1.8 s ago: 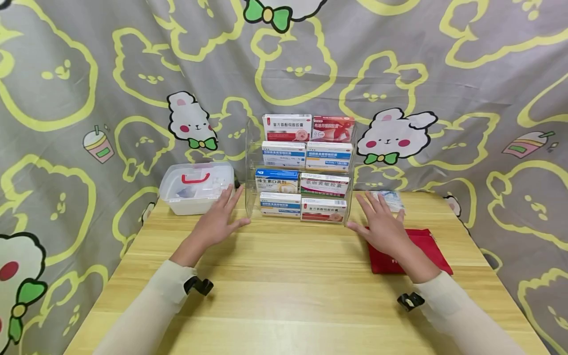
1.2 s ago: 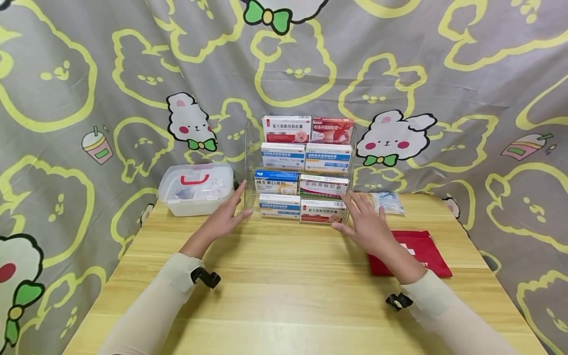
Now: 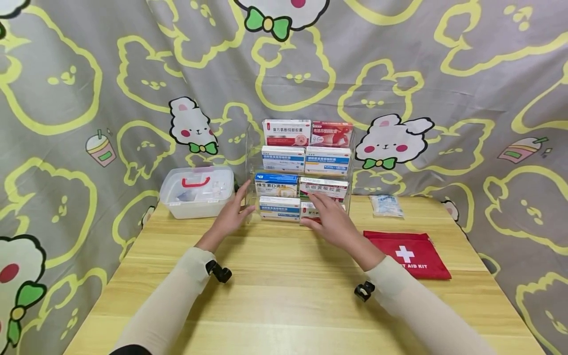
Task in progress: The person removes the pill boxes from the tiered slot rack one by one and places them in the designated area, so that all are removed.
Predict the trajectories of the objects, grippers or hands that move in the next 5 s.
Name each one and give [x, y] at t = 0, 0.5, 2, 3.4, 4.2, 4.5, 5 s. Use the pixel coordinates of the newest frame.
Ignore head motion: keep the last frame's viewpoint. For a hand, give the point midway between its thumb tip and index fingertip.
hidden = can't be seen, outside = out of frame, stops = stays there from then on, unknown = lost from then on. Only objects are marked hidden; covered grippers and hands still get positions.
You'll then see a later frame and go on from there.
right hand: [305, 208] [300, 205] [295, 205] [294, 204] [295, 201] stops

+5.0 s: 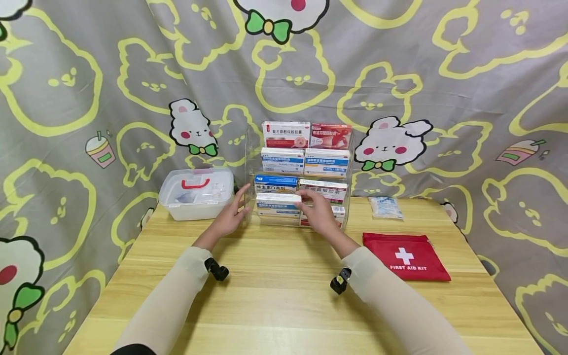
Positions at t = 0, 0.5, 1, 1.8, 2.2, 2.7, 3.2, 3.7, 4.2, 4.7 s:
white and light blue pill box: [279, 205] [277, 207] [277, 221] [278, 241] [280, 241] [278, 244] [277, 249] stops
right hand: [295, 199] [294, 201] [294, 214] [295, 232] [295, 231] [293, 237] [291, 241] [291, 241] [283, 252] [282, 256]

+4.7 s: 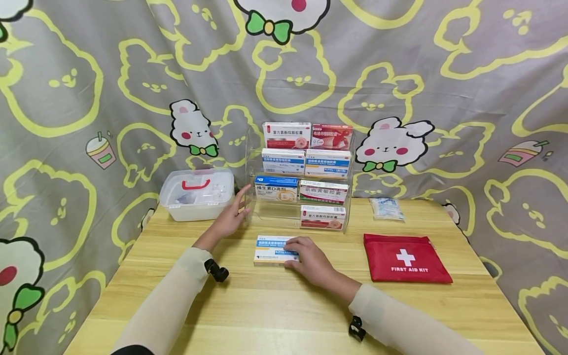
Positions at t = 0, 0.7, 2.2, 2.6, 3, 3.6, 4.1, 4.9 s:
white and light blue pill box: [277, 250] [277, 246] [277, 237] stops
right hand: [283, 258] [282, 253] [282, 243] [284, 239] [292, 229] [312, 214] [320, 213] [320, 212]

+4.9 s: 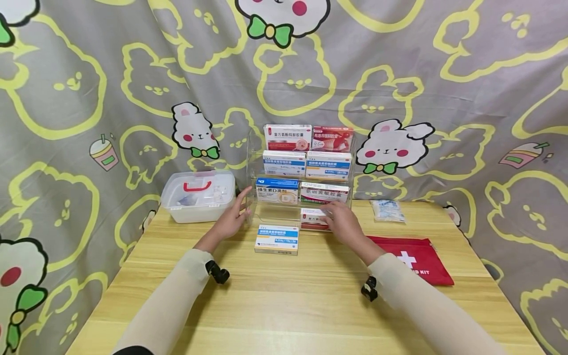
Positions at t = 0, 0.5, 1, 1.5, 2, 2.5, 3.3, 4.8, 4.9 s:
white and red pill box: [323, 220] [322, 219] [323, 216] [322, 211] [322, 209] [322, 223] [325, 245] stops
right hand: [321, 214] [319, 213] [320, 210] [319, 206] [320, 204] [321, 217] [321, 237] [318, 258] [317, 256]

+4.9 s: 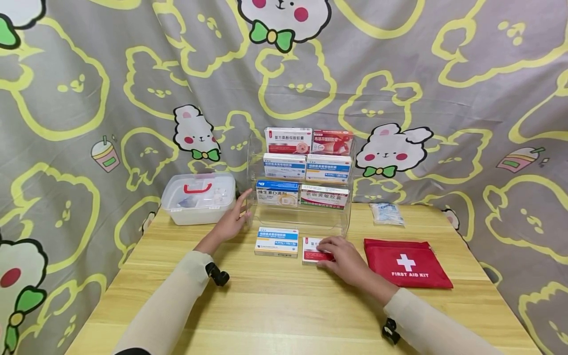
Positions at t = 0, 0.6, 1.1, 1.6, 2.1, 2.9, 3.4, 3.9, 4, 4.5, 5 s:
right hand: [317, 259] [314, 252] [313, 250] [313, 249] [312, 239] [302, 214] [293, 197] [290, 186] stops

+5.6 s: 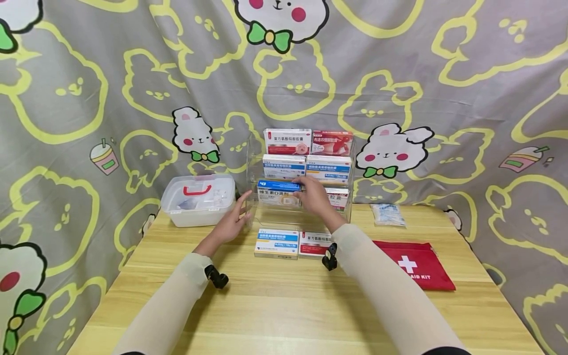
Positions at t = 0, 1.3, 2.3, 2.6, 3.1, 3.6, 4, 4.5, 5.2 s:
blue-topped vitamin D box: [279, 193] [280, 186] [279, 186] [279, 191] [280, 208] [282, 226] [281, 238] [277, 255] [276, 264]
right hand: [292, 188] [296, 181] [295, 182] [295, 186] [297, 203] [299, 220] [298, 231] [292, 247] [289, 256]

